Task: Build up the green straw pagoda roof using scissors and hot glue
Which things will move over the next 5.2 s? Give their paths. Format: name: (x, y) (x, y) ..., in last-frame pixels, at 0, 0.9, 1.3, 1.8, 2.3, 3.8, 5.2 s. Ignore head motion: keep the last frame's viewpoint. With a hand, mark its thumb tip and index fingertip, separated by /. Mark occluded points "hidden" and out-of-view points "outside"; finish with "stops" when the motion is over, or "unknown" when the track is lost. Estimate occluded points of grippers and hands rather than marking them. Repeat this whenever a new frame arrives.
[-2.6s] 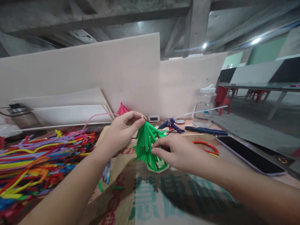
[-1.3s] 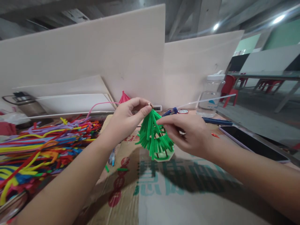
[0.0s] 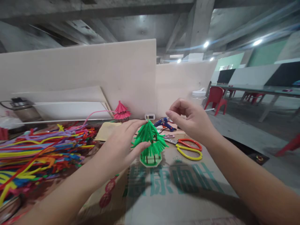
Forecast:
left hand: (149, 143)/(148, 124) (148, 143)/(147, 122) (147, 142)/(149, 122) (148, 143)/(149, 124) (149, 143)/(148, 124) (151, 147)/(148, 121) (130, 125)/(131, 134)
right hand: (167, 113)/(171, 117) (157, 141)/(158, 142) (156, 144)/(154, 145) (156, 142)/(155, 144) (155, 142)/(154, 143) (165, 133)/(163, 134) (162, 134)/(155, 135)

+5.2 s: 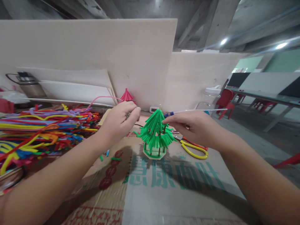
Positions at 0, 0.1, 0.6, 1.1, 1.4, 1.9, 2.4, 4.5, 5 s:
scissors with yellow and red handles: (190, 147) (190, 147) (190, 147) (190, 147) (190, 147) (190, 147) (190, 147) (195, 151) (205, 146)
left hand: (138, 110)/(138, 121) (137, 114)/(143, 106) (155, 132)/(151, 125) (158, 134)/(155, 109) (155, 134)/(157, 112) (155, 133)/(158, 113) (155, 124)/(156, 126) (151, 135)/(143, 137) (149, 133)/(144, 138)
right hand: (172, 124)/(163, 125) (172, 127)/(161, 128) (164, 129)/(162, 126) (164, 131)/(159, 131) (164, 132)/(159, 132) (163, 132)/(157, 132) (165, 131)/(155, 128) (192, 152)/(189, 145) (197, 144)/(197, 138)

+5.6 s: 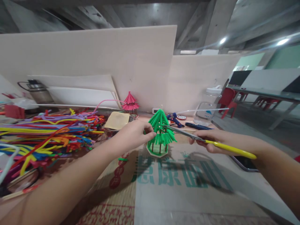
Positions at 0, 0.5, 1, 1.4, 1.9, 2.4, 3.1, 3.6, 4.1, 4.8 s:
scissors with yellow and red handles: (205, 141) (198, 144) (195, 144) (194, 145) (193, 145) (193, 145) (194, 145) (204, 128) (202, 131) (199, 140)
short green pipe cleaner piece: hidden hidden hidden hidden hidden hidden hidden (142, 136) (147, 117) (170, 97)
left hand: (155, 134)/(151, 139) (155, 134)/(151, 139) (156, 134)/(150, 140) (156, 134)/(149, 140) (156, 134)/(150, 140) (156, 135)/(150, 141) (156, 135)/(150, 141) (149, 129)/(140, 134) (150, 120)/(145, 124) (180, 93)/(169, 95)
right hand: (206, 150)/(191, 144) (193, 151)/(185, 148) (187, 151)/(181, 148) (189, 151)/(181, 149) (186, 151)/(182, 148) (185, 151)/(182, 146) (183, 152)/(186, 150) (194, 133)/(193, 132) unknown

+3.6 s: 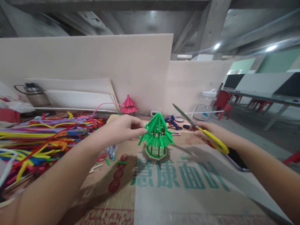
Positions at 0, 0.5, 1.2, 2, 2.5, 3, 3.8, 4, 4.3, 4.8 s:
scissors with yellow and red handles: (201, 130) (196, 136) (190, 145) stops
short green pipe cleaner piece: (142, 139) (146, 121) (168, 102) (162, 107) (168, 105) (163, 104) (164, 101) (166, 103) (165, 104) (166, 106)
left hand: (149, 132)/(139, 137) (149, 123)/(145, 127) (177, 99)/(167, 100) (164, 103)/(159, 108) (165, 99)/(160, 106) (162, 100)/(157, 106) (162, 95)/(158, 105) (164, 98)/(158, 106) (164, 99)/(158, 108) (164, 102)/(160, 110)

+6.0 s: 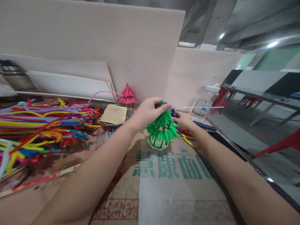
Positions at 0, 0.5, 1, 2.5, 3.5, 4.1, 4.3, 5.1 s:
blue hot glue gun: (174, 113) (178, 108) hidden (195, 118) (199, 118) (212, 115) (217, 105) (174, 112)
short green pipe cleaner piece: (162, 103) (159, 101) (151, 99) (153, 100) (152, 100) (152, 100) (152, 100) (148, 84)
left hand: (173, 105)/(171, 108) (171, 103)/(166, 108) (162, 102)/(157, 106) (167, 103)/(161, 107) (166, 103)/(160, 107) (166, 103)/(160, 107) (165, 102)/(159, 107) (153, 78)/(151, 86)
right hand: (171, 118)/(172, 115) (173, 111)/(173, 111) unknown

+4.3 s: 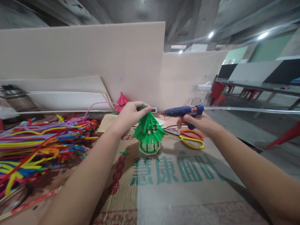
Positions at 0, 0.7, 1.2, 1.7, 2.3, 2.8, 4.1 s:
short green pipe cleaner piece: (142, 107) (135, 93) (137, 106) (144, 110) (151, 113) (151, 116) (150, 122)
left hand: (155, 108)/(151, 112) (138, 87)/(139, 95) (145, 89)/(142, 97) (146, 96)/(143, 101) (150, 103)/(149, 106) (147, 100)/(146, 100) (151, 107)/(148, 111)
right hand: (179, 117)/(177, 123) (165, 120)/(166, 118) (168, 120)/(169, 118) (175, 123)/(178, 123) (150, 117)/(151, 122) (154, 124)/(158, 131) (150, 132)/(155, 137)

